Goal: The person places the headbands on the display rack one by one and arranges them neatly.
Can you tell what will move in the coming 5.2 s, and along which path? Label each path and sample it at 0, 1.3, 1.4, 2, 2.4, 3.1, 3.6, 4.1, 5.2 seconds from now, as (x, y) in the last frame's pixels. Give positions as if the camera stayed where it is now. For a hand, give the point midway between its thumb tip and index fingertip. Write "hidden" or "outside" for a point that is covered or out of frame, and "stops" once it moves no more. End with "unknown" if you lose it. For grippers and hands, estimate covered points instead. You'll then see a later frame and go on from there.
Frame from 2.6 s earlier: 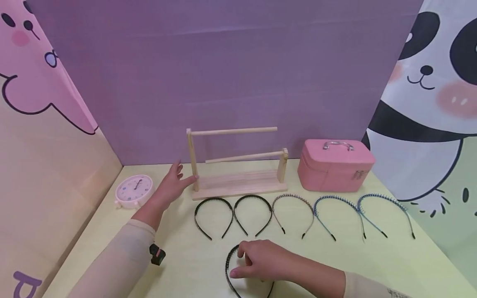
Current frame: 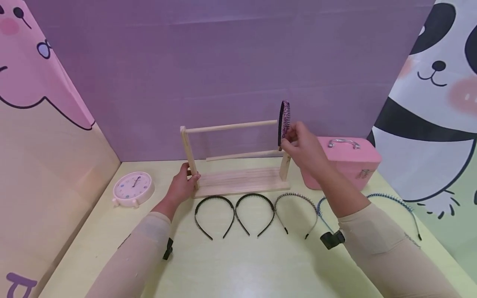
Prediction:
black headband with purple beads: (284, 125) (205, 137) (202, 139) (197, 144) stops
right hand: (292, 138) (219, 152) (216, 154) (211, 160) (221, 163) (263, 171) (322, 177) (366, 191) (379, 192)

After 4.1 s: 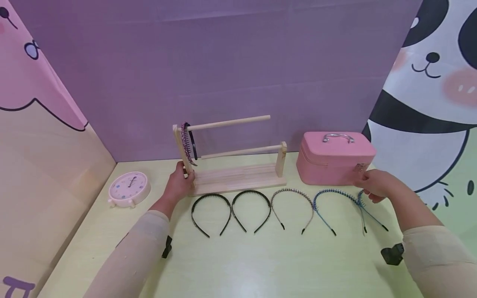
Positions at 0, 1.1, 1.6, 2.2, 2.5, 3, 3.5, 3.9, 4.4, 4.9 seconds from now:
blue toothed headband: (380, 209) (385, 199) (391, 180) (368, 148) (343, 130) (291, 119) (253, 120) (229, 129) (210, 139) (205, 139)
right hand: (361, 185) (374, 186) (382, 165) (369, 137) (349, 130) (307, 127) (269, 131) (245, 138) (226, 148) (219, 148)

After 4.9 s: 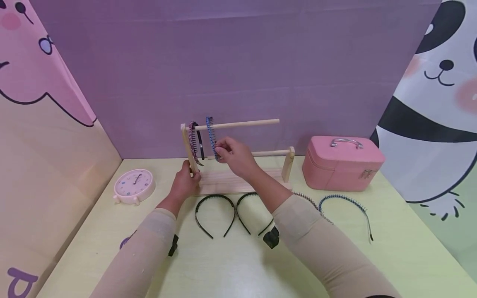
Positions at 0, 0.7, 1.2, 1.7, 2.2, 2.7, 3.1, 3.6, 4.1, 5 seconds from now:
blue toothed headband: (346, 214) (346, 214) (346, 214) (346, 214) (346, 214) (346, 217) (352, 217) (340, 203) (316, 171) (294, 122)
right hand: (226, 149) (233, 150) (266, 158) (313, 175) (329, 198) (333, 205) (337, 205) (333, 189) (326, 166) (308, 137)

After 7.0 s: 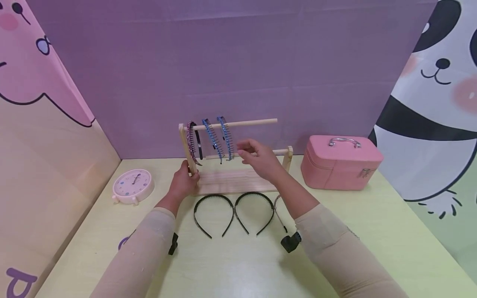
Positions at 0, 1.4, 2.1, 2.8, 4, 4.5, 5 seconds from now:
pale pink toothed headband: (284, 213) (297, 213) (306, 199) (296, 167) (274, 119) (248, 126) (241, 138)
right hand: (246, 149) (288, 206) (300, 189) (309, 163) (289, 135) (264, 141) (256, 149)

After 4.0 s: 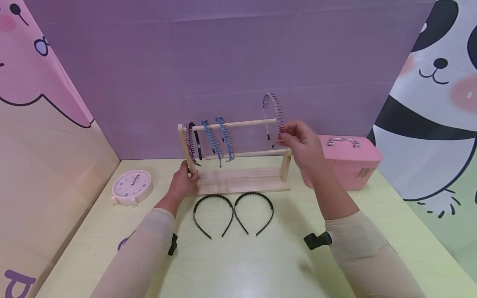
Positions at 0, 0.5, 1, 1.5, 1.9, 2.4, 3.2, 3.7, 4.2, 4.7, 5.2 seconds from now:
pale pink toothed headband: (273, 119) (247, 126) (241, 138) (239, 140) stops
black headband with pale beads: (254, 212) (254, 212) (254, 212) (254, 212) (254, 212) (254, 212) (257, 211) (264, 210) (281, 195) (297, 178) (297, 159)
right hand: (288, 135) (263, 141) (255, 150) (253, 151) (257, 165) (249, 193) (252, 217) (260, 211) (281, 189) (304, 169) (309, 155)

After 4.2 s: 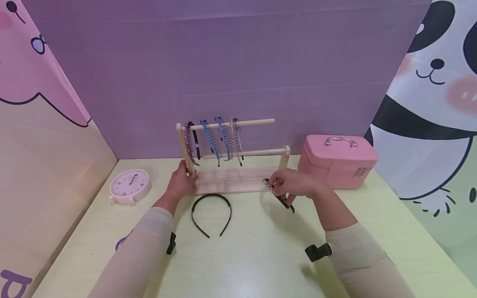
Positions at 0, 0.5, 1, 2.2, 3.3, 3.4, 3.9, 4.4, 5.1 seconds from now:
black headband with pale beads: (279, 195) (295, 178) (295, 159) (269, 119) (249, 133) (249, 134) (251, 138) stops
right hand: (279, 188) (302, 168) (307, 155) (280, 136) (263, 147) (263, 149) (262, 154) (268, 160) (233, 192)

